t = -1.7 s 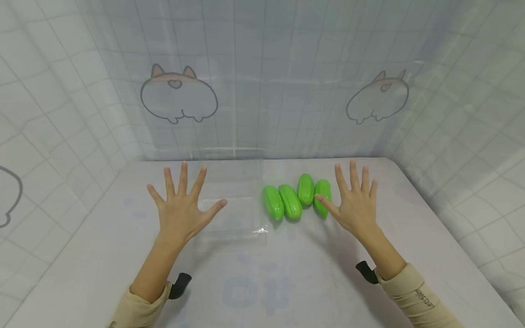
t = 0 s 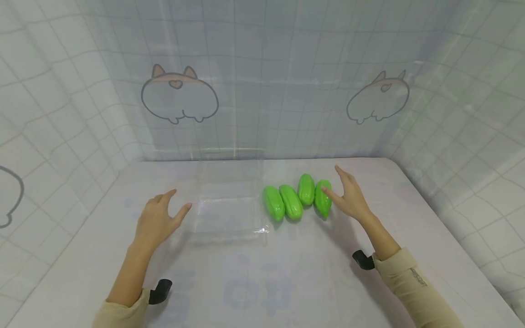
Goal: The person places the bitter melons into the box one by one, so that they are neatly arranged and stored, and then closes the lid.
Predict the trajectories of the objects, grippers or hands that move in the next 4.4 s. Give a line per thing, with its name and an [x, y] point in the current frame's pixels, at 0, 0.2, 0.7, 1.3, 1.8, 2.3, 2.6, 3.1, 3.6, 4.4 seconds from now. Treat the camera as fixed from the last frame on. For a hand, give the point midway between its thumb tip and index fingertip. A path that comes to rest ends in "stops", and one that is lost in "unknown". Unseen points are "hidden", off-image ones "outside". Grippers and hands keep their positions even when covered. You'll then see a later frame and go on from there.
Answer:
green bitter melon: [323, 198] [323, 198] [323, 198] [323, 198] [324, 198] [325, 194] [322, 191] [315, 188] [305, 187] [287, 188]
right hand: [325, 178] [325, 177] [324, 179] [322, 185] [322, 188] [324, 184] [320, 181] [313, 177] [302, 175] [284, 177]

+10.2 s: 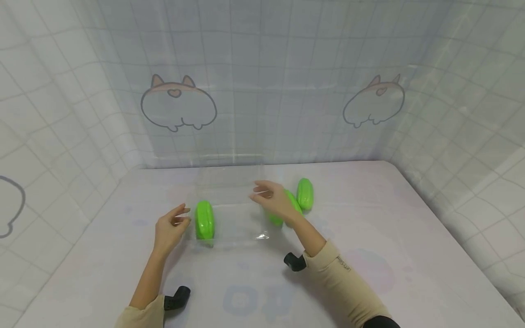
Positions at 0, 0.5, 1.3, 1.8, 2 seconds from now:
right hand: [245, 190] [280, 182] [305, 180] [303, 184] [302, 185]

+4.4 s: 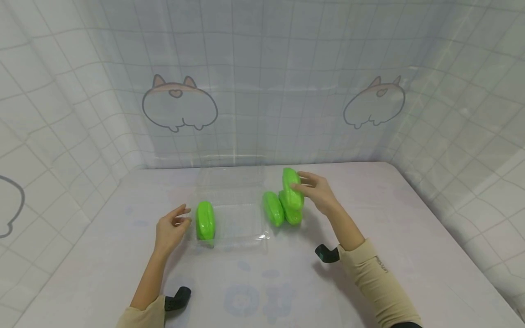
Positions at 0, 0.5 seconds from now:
green bitter melon: [292, 189] [278, 191]
right hand: [288, 179] [274, 182]

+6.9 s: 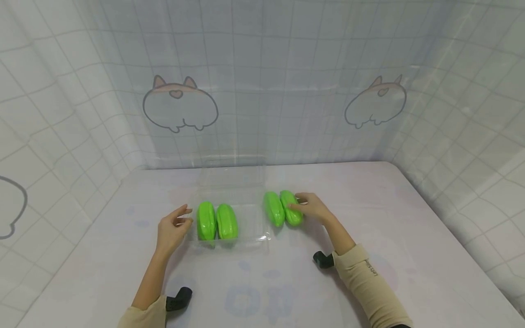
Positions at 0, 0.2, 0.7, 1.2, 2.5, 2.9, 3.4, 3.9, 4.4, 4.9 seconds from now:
green bitter melon: [291, 208] [292, 208] [293, 207] [291, 201] [267, 194] [260, 196] [251, 199] [245, 205] [242, 212] [241, 214]
right hand: [286, 201] [286, 201] [288, 199] [286, 194] [262, 188] [254, 190] [245, 193] [237, 199] [233, 204] [231, 211]

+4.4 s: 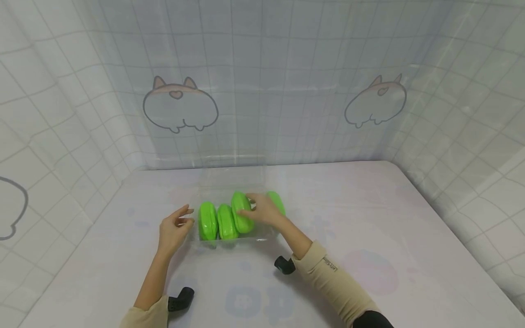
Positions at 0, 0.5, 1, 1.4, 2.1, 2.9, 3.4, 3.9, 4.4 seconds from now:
right hand: [234, 204] [232, 211] [238, 224] [240, 223] [263, 190] [267, 198] [270, 197] [275, 184] unknown

